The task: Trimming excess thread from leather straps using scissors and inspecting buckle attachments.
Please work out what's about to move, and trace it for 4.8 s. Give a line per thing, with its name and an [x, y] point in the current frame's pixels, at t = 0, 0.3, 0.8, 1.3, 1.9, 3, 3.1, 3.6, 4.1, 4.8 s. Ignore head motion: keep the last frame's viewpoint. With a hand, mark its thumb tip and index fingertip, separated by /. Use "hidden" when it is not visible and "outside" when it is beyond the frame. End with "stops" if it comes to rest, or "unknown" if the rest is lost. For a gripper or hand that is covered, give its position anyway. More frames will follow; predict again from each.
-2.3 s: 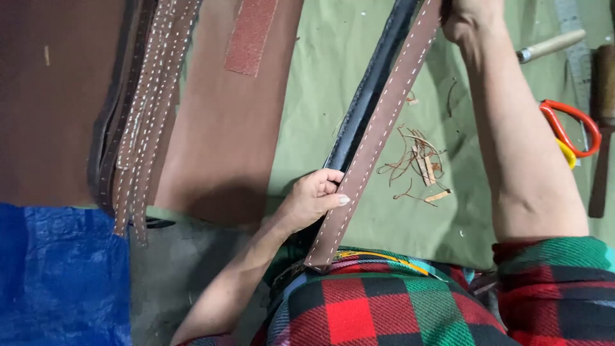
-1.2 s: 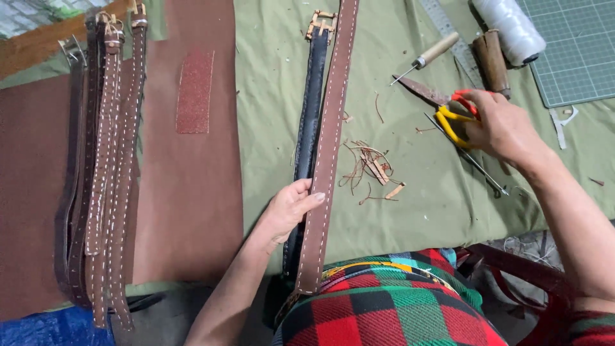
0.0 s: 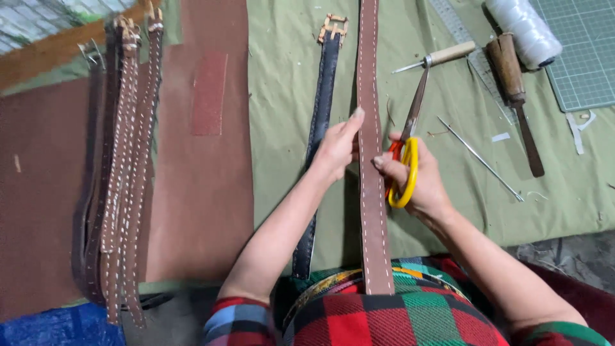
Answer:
brown leather belt with white stitching: [368, 130] [374, 119] [372, 113] [368, 118] [368, 121] stops
scissors with yellow and red handles: [406, 142] [423, 133] [410, 120] [407, 127] [404, 129] [408, 130] [410, 128] [410, 126] [407, 132] [407, 131]
left hand: [363, 110]/[360, 123] [379, 91]/[375, 93] [368, 73]/[368, 78] [366, 77]/[366, 80] [373, 82]/[373, 83] [370, 87]/[368, 91] [369, 91]/[368, 93] [365, 75]/[363, 78] [358, 72]/[360, 69] [368, 77]/[371, 76]
right hand: [373, 161]/[390, 135] [385, 158]/[399, 143] [374, 153]/[392, 134] [369, 159]/[384, 137] [362, 154]/[380, 134] [367, 147]/[380, 135] [367, 146]/[381, 133] [368, 144]/[378, 134] [363, 158]/[382, 132] [365, 150]/[381, 136]

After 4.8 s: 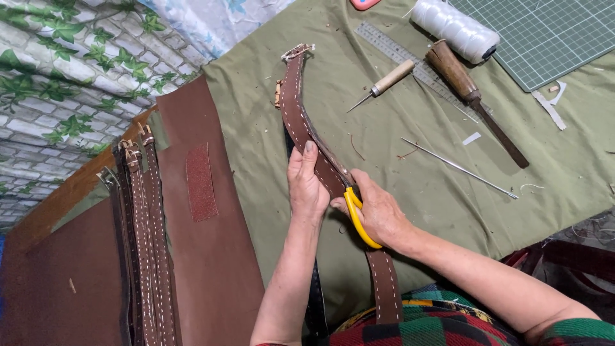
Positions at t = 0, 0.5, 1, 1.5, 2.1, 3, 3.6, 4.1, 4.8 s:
brown leather belt with white stitching: [329, 176] [329, 177] [331, 178] [328, 174] [323, 174] [323, 172] [321, 164] [310, 156] [309, 144]
scissors with yellow and red handles: [348, 186] [346, 183] [347, 181] [348, 180] [344, 183] [345, 180] [342, 171] [343, 171] [338, 157]
left hand: [310, 140]/[312, 137] [312, 139]/[315, 138] [313, 143]/[314, 144] [299, 133]/[303, 131] [300, 137]/[302, 131] [305, 136]/[306, 130] [304, 133]/[304, 128] [288, 119]/[290, 110] [285, 110]/[287, 100]
right hand: [333, 201]/[348, 179] [330, 200]/[346, 176] [330, 201]/[346, 174] [333, 195]/[346, 178] [330, 198]/[344, 177] [330, 194]/[342, 176] [325, 185]/[340, 166] [326, 196]/[343, 156] [320, 176]/[336, 140]

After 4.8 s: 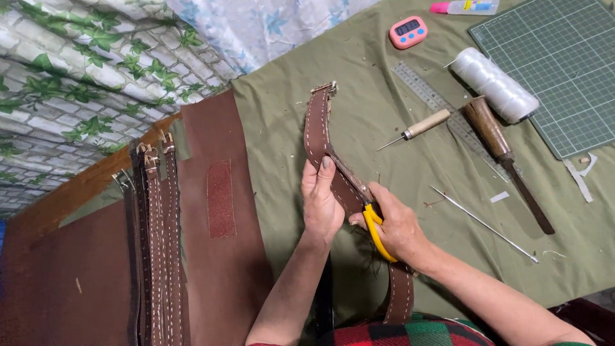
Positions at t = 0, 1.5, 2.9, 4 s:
brown leather belt with white stitching: [342, 189] [326, 184] stops
scissors with yellow and red handles: [367, 203] [355, 197] stops
left hand: [324, 157]/[327, 147] [304, 151]/[302, 136] [306, 154]/[305, 139] [307, 155]/[311, 145]
right hand: [348, 220]/[366, 185] [339, 212]/[352, 179] [337, 216]/[352, 179] [335, 210]/[351, 178]

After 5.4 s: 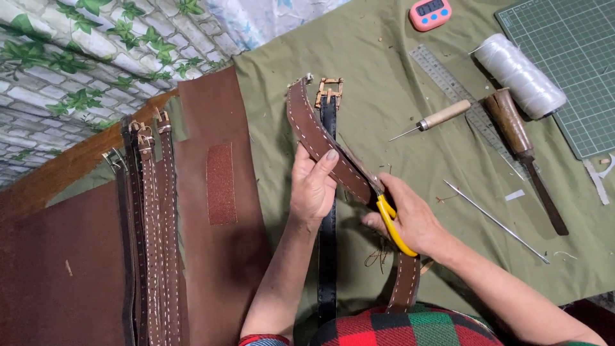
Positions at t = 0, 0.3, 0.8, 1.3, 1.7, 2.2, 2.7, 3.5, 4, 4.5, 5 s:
brown leather belt with white stitching: [340, 170] [341, 171] [339, 173] [339, 175] [340, 176] [341, 176] [342, 176] [348, 177] [343, 173] [344, 163] [333, 155]
scissors with yellow and red handles: [380, 194] [378, 195] [373, 195] [371, 194] [370, 194] [371, 193] [370, 192] [369, 186] [388, 180] [397, 182] [401, 210]
left hand: [333, 149]/[322, 128] [331, 151]/[320, 128] [331, 155]/[318, 130] [330, 155]/[318, 134] [331, 153]/[319, 135] [334, 155]/[323, 138] [335, 155]/[325, 138] [343, 156]/[337, 147] [330, 152]/[321, 134] [352, 169]/[347, 151] [344, 161]/[338, 141]
right hand: [360, 218]/[376, 174] [360, 223]/[373, 179] [354, 221]/[367, 181] [355, 215]/[368, 182] [355, 210]/[367, 183] [352, 215]/[368, 183] [353, 215]/[368, 182] [353, 203]/[367, 177] [374, 202]/[382, 171] [382, 200]/[389, 174] [384, 234]/[396, 194]

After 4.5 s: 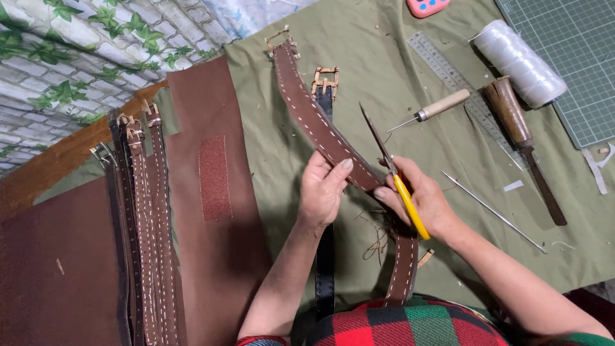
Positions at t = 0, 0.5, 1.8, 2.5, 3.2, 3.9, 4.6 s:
brown leather belt with white stitching: [341, 156] [329, 148] [331, 153] [335, 144] [315, 136] [306, 130] [291, 138]
scissors with yellow and red handles: [395, 175] [399, 203] [391, 192] [405, 180] [402, 207] [423, 191] [409, 221]
left hand: [349, 162]/[344, 143] [341, 154]/[335, 134] [343, 157]/[339, 141] [358, 165]/[348, 140] [343, 162]/[331, 135] [351, 168]/[342, 149] [346, 179]/[339, 162]
right hand: [380, 193]/[386, 166] [382, 228]/[394, 187] [375, 209]/[387, 181] [383, 205]/[387, 171] [385, 234]/[394, 189] [397, 215]/[402, 181] [394, 253]/[400, 204]

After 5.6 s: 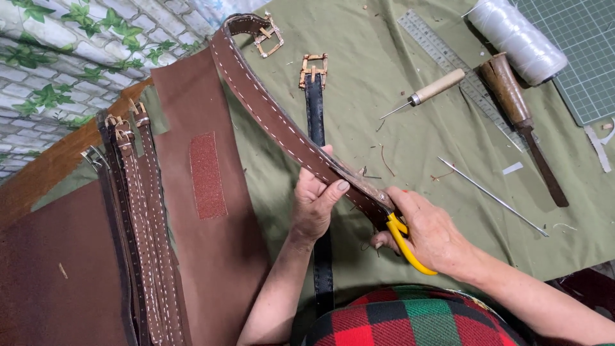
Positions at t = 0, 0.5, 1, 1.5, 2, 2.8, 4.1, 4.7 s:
scissors with yellow and red handles: [390, 212] [387, 210] [385, 207] [381, 210] [378, 208] [377, 211] [373, 211] [371, 209]
left hand: [349, 183]/[331, 150] [348, 183]/[332, 150] [353, 184]/[337, 149] [330, 171]/[323, 149] [339, 176]/[324, 149] [331, 175]/[318, 150] stops
right hand: [369, 243]/[380, 194] [374, 230]/[381, 203] [371, 227]/[379, 196] [363, 239]/[374, 194] [358, 233]/[371, 196] [357, 242]/[370, 197] [357, 228]/[368, 199] [352, 230]/[365, 196]

